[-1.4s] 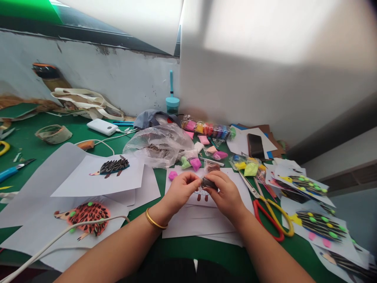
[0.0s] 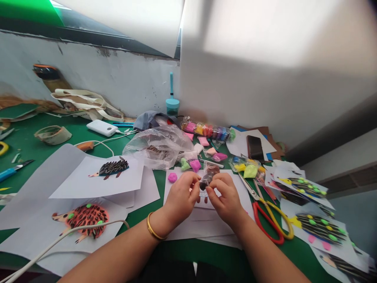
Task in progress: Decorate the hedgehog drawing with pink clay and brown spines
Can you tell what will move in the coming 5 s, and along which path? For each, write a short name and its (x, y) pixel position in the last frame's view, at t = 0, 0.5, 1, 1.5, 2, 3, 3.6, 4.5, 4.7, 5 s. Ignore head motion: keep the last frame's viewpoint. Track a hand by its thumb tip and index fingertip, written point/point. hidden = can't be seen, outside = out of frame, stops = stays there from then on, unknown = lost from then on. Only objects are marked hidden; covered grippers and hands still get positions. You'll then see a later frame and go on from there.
small bag of black clay: (206, 180) (209, 186) (210, 190) (211, 190) (226, 177) (234, 176) stops
left hand: (197, 183)/(199, 185) (198, 183)/(204, 183) (206, 186)/(204, 187) (198, 181)/(199, 186) (196, 176)/(195, 181) (205, 184)/(202, 192) (190, 199)/(190, 201) (193, 217)/(194, 207) stops
right hand: (209, 187)/(211, 192) (204, 190)/(204, 181) (202, 194)/(200, 187) (203, 194)/(201, 187) (220, 179)/(220, 172) (208, 187)/(205, 187) (213, 200)/(206, 198) (203, 211)/(193, 203) (203, 211)/(194, 204) (209, 206)/(200, 199)

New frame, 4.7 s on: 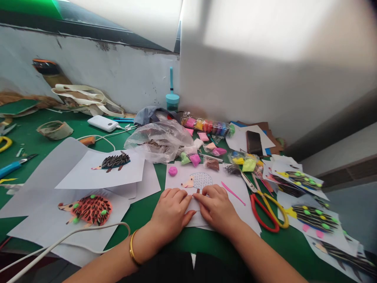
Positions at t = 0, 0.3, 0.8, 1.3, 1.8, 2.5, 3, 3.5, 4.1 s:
pink plastic sculpting tool: (233, 193) (233, 193) (233, 193) (233, 193) (230, 192) (236, 185) (205, 190) (204, 196) (200, 196)
right hand: (202, 202)/(194, 196) (208, 197)/(200, 191) (213, 192)/(207, 186) (210, 195)/(203, 191) (231, 191)/(233, 191) (239, 189)/(238, 191) (209, 200)/(202, 192) (208, 204)/(202, 203) (205, 204)/(198, 200)

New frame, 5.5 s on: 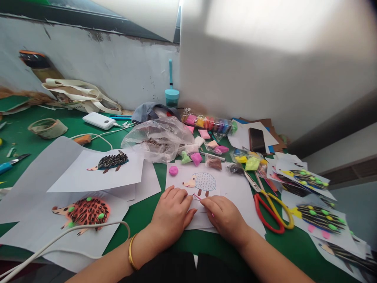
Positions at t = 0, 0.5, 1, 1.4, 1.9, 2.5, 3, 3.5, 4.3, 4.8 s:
pink plastic sculpting tool: (202, 202) (202, 201) (202, 202) (202, 202) (207, 201) (213, 198) stops
left hand: (194, 208)/(194, 200) (193, 209)/(193, 200) (193, 209)/(194, 200) (193, 208)/(194, 200) (193, 209)/(194, 200) (195, 209)/(197, 200) (197, 213)/(197, 204) (199, 214)/(200, 199) (197, 208)/(195, 190) (198, 212)/(196, 195)
right hand: (209, 207)/(200, 203) (208, 207)/(200, 204) (210, 207)/(200, 203) (209, 207)/(200, 204) (213, 205)/(204, 201) (217, 198)/(210, 198) (215, 198)/(209, 197) (214, 197)/(209, 198) (217, 197)/(210, 195) (216, 197)/(210, 195)

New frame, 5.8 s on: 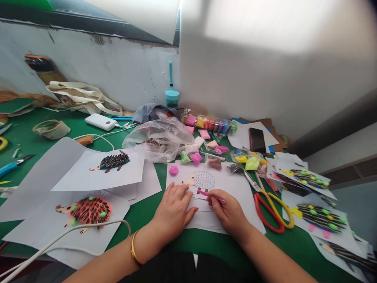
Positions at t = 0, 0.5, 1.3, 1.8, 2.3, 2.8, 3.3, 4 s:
pink plastic sculpting tool: (212, 197) (208, 201) (207, 201) (204, 203) (202, 203) (202, 202) (208, 200) (205, 201)
left hand: (195, 206)/(194, 195) (194, 205)/(194, 201) (195, 208)/(195, 201) (195, 209)/(195, 201) (196, 209)/(195, 202) stops
right hand: (213, 199)/(206, 197) (210, 203)/(203, 201) (208, 203)/(202, 201) (206, 207)/(200, 204) (205, 209)/(197, 204) (206, 208)/(198, 204) (210, 203)/(204, 201) (207, 204)/(200, 201)

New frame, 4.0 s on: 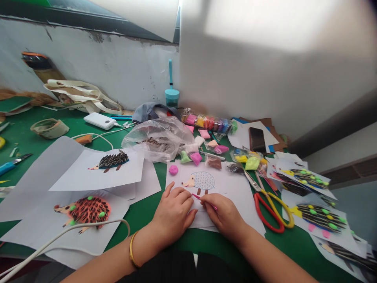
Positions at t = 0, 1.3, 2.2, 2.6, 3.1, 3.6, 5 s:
pink plastic sculpting tool: (204, 201) (204, 201) (212, 200) (212, 200) (211, 201) (210, 203) (217, 194)
left hand: (195, 209)/(194, 205) (195, 209)/(195, 204) (196, 210)/(196, 203) (197, 210)/(196, 204) (197, 211)/(196, 204) (200, 214)/(201, 195) (199, 212)/(196, 197)
right hand: (206, 204)/(200, 201) (207, 205)/(200, 202) (212, 200)/(207, 201) (211, 202)/(207, 201) (212, 202)/(207, 201) (211, 203)/(206, 204) (218, 195)/(213, 194)

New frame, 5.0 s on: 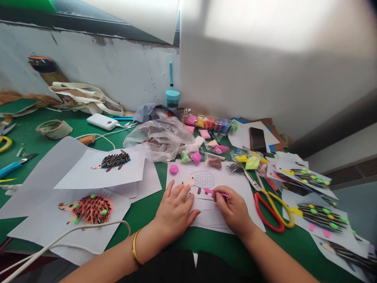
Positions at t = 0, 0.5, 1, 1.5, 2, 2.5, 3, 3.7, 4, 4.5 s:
pink plastic sculpting tool: (217, 193) (216, 193) (220, 186) (220, 186) (219, 188) (204, 202) (205, 199) (206, 198) (207, 197) (215, 195)
left hand: (199, 211)/(196, 196) (201, 213)/(199, 193) (192, 202)/(195, 191) (196, 210)/(195, 199) (188, 202)/(192, 188) (190, 205)/(192, 199) (191, 205)/(192, 199) (194, 210)/(193, 198) (195, 209)/(194, 199) (194, 208)/(193, 193)
right hand: (218, 194)/(213, 193) (218, 193)/(213, 192) (221, 186)/(217, 184) (222, 186)/(217, 184) (220, 190)/(214, 187) (206, 206)/(199, 203) (207, 203)/(201, 199) (208, 202)/(201, 198) (209, 200)/(202, 197) (216, 200)/(209, 196)

